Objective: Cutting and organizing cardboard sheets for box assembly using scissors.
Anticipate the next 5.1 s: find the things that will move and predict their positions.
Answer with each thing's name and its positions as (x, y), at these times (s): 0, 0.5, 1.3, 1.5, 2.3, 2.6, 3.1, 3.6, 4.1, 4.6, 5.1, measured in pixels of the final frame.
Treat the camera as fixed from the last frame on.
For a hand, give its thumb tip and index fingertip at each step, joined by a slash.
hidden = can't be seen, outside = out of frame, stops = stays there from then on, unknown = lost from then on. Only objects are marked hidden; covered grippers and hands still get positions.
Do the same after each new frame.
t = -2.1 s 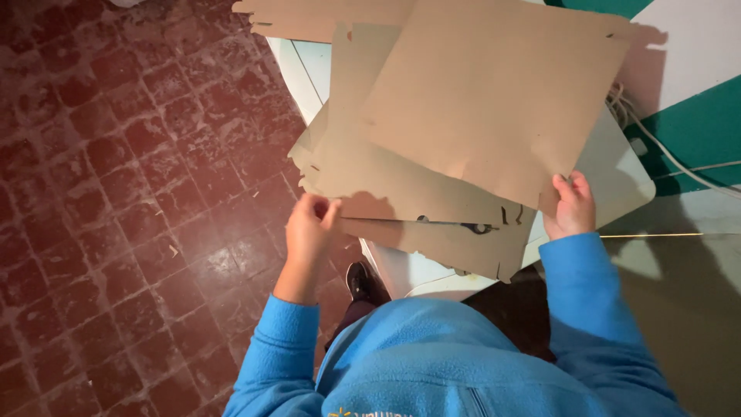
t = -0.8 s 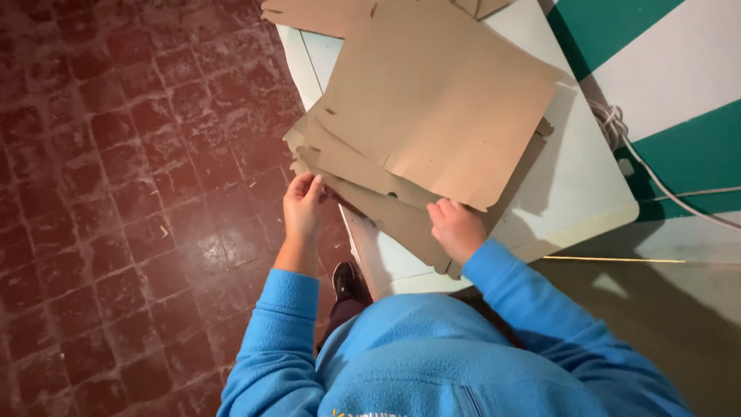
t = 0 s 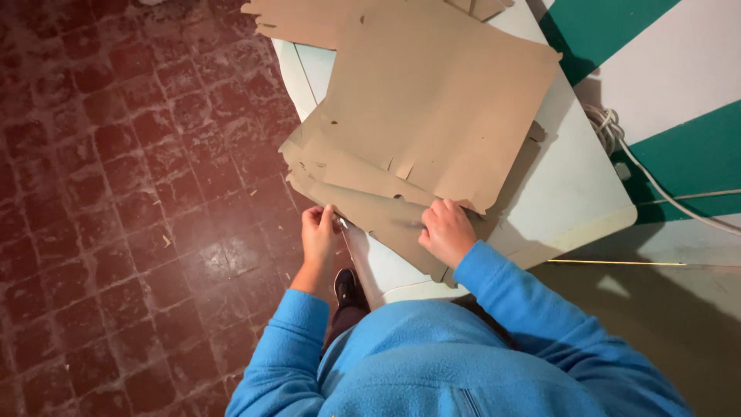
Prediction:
notched brown cardboard sheet: (438, 104) (438, 104) (465, 90) (449, 111) (384, 149) (371, 163) (378, 178) (379, 182) (378, 188) (363, 194) (371, 191)
stack of brown cardboard sheets: (396, 208) (402, 214) (391, 194) (368, 235) (407, 248) (410, 258) (407, 278) (405, 284) (406, 284) hidden hidden
black-handled scissors: hidden hidden (551, 194) (566, 199) (504, 95) (506, 123) (499, 164) (491, 174) (491, 133) (348, 88) (357, 97)
left hand: (329, 206)/(326, 210) (343, 203)/(339, 204) (319, 186)/(309, 179) (292, 179)/(290, 169) (300, 205)/(296, 201) (294, 206)/(293, 203) (289, 206)/(296, 208) (293, 209)/(294, 206) (284, 192)/(284, 182) (286, 188)/(281, 178) (289, 188)/(285, 177)
right hand: (425, 229)/(429, 222) (469, 201)/(481, 201) (545, 171)/(544, 161) (554, 181)/(551, 172) (495, 97)/(499, 92) (494, 128)/(501, 119) (493, 170)/(496, 173) (477, 183)/(488, 184) (476, 139)/(483, 141) (354, 94)/(349, 89) (361, 104)/(361, 100)

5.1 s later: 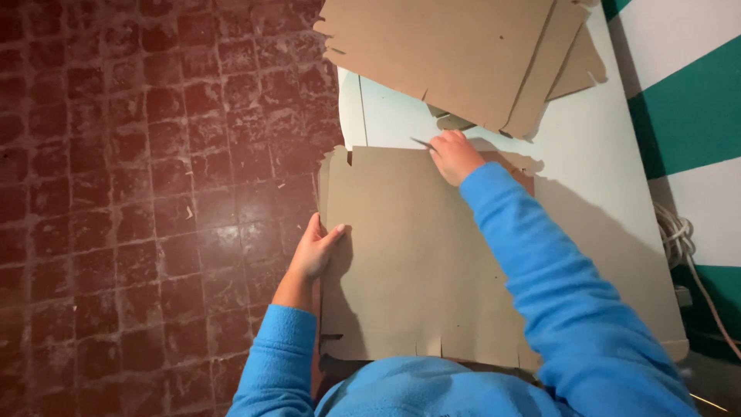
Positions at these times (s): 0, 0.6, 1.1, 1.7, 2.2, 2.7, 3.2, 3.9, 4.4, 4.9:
notched brown cardboard sheet: (426, 253) (442, 239) (455, 221) (453, 220) (453, 220) (453, 220) (445, 218) (428, 224) (428, 233) (437, 225)
stack of brown cardboard sheets: hidden (437, 352) (443, 333) (472, 345) (464, 345) (455, 345) (445, 344) (396, 353) (409, 350) (409, 350)
black-handled scissors: (428, 145) (545, 216) (559, 223) (529, 104) (551, 123) (487, 116) (543, 212) (557, 244) (553, 263) (561, 260)
left hand: (341, 225)/(339, 210) (349, 228)/(345, 219) (365, 216)/(353, 190) (556, 293)/(563, 264) (584, 267)/(560, 284) (634, 338)/(593, 344) (344, 211)/(327, 192) (353, 247)/(332, 220) (331, 238)/(329, 230) (331, 250)/(336, 227)
right hand: (432, 152)/(431, 148) (524, 218)/(540, 222) (539, 226)/(558, 219) (524, 106)/(526, 116) (572, 103)/(564, 101) (500, 133)/(498, 129) (523, 220)/(540, 205) (535, 241)/(548, 239) (536, 251)/(543, 246) (536, 250)/(533, 235)

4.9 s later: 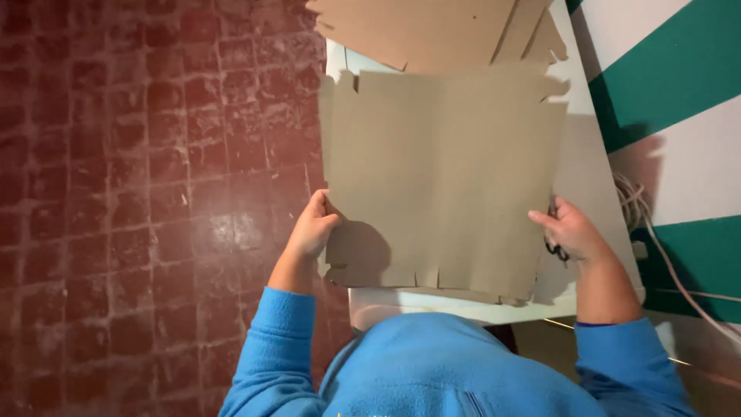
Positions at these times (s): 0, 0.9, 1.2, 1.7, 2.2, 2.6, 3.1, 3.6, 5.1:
notched brown cardboard sheet: (440, 185) (428, 110) (420, 129) (424, 115) (420, 136) (422, 132) (398, 141) (398, 149) (402, 155)
black-handled scissors: (553, 222) (536, 182) (541, 200) (549, 202) (553, 190) (549, 179) (501, 209) (493, 216) (496, 232)
left hand: (338, 220)/(342, 199) (335, 182)/(330, 163) (323, 181)/(323, 168) (320, 180)/(324, 163) (326, 195)/(328, 176) (325, 190)/(328, 173) (315, 192)/(314, 175) (321, 195)/(324, 187) (324, 249)/(314, 229)
right hand: (530, 214)/(527, 202) (517, 181)/(522, 182) (522, 185)/(525, 182) (528, 183)/(520, 169) (528, 181)/(544, 154) (531, 179)/(530, 167) (482, 250)/(502, 207) (476, 249)/(497, 220) (479, 258)/(496, 227)

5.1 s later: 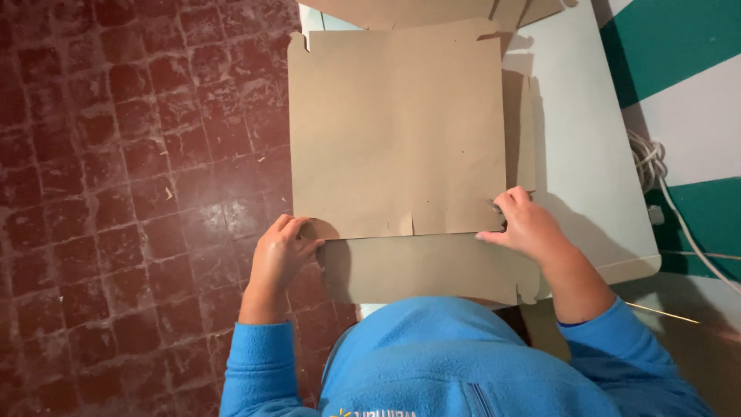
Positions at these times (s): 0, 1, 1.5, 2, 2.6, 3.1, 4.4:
notched brown cardboard sheet: (398, 137) (408, 118) (405, 94) (366, 69) (380, 65) (378, 64) (393, 67)
black-handled scissors: (499, 211) (522, 214) (529, 206) (506, 215) (480, 225) (469, 228) (451, 227)
left hand: (320, 241)/(308, 220) (331, 239)/(303, 213) (385, 201)/(403, 210) (377, 179)/(390, 197) (400, 178)/(411, 200) (399, 175)/(412, 196) (415, 187)/(434, 210)
right hand: (482, 239)/(499, 206) (506, 199)/(504, 191) (514, 193)/(507, 176) (503, 179)/(502, 176) (486, 236)/(501, 226) (475, 242)/(483, 233) (449, 265)/(445, 252)

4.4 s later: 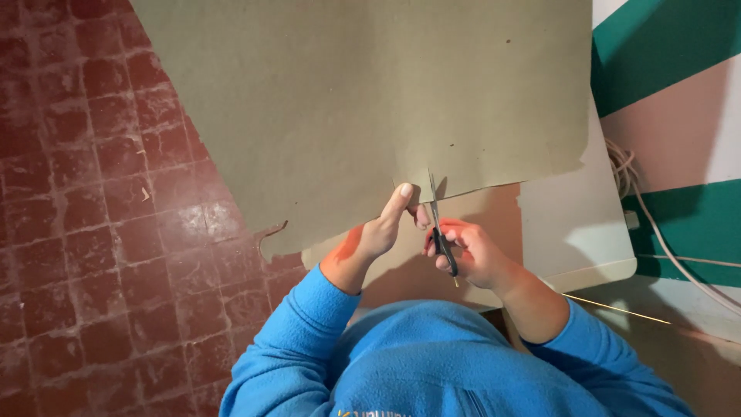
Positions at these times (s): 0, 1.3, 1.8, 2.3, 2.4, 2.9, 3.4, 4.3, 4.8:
notched brown cardboard sheet: (382, 67) (396, 73) (407, 77) (410, 77) (411, 77) (358, 71) (370, 97) (363, 82) (402, 72)
black-handled scissors: (439, 227) (444, 226) (448, 223) (449, 220) (450, 221) (439, 246) (467, 193) (419, 249) (422, 231)
left hand: (403, 187)/(422, 210) (411, 191)/(429, 212) (418, 196)/(434, 218) (420, 199)/(435, 221) (419, 197)/(434, 220) (384, 176)/(405, 198) (393, 189)/(407, 205) (366, 184)/(382, 195) (390, 189)/(407, 208)
right hand: (437, 265)/(433, 252) (437, 262)/(440, 257) (443, 255)/(436, 241) (436, 251)/(437, 241) (437, 253)/(437, 241) (445, 295)/(429, 263) (454, 224)/(435, 200) (430, 287)/(429, 278) (420, 264)/(414, 250)

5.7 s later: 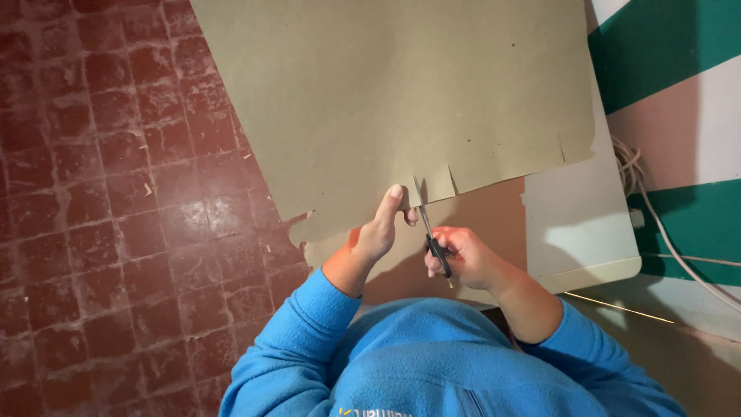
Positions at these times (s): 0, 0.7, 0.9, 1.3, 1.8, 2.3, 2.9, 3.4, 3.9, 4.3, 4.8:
notched brown cardboard sheet: (403, 67) (417, 73) (421, 73) (428, 77) (429, 76) (413, 69) (419, 85) (423, 161) (397, 152) (396, 157) (400, 175)
black-handled scissors: (430, 234) (434, 227) (434, 226) (437, 225) (437, 225) (432, 232) (555, 206) (550, 199) (555, 176) stops
left hand: (395, 189)/(410, 211) (406, 196)/(422, 220) (406, 197)/(422, 219) (411, 198)/(424, 223) (412, 198)/(424, 222) (401, 186)/(415, 207) (359, 185)/(371, 191) (339, 213)/(343, 220) (307, 174)/(308, 167) (300, 165)/(304, 161) (309, 159)/(289, 136)
right hand: (427, 263)/(435, 264) (430, 261)/(433, 254) (426, 261)/(435, 259) (430, 259)/(429, 244) (431, 254)/(423, 236) (427, 262)/(420, 244) (536, 216)/(554, 219) (546, 197)/(553, 199) (520, 175)/(529, 166) (514, 170)/(533, 154) (518, 228)/(520, 217)

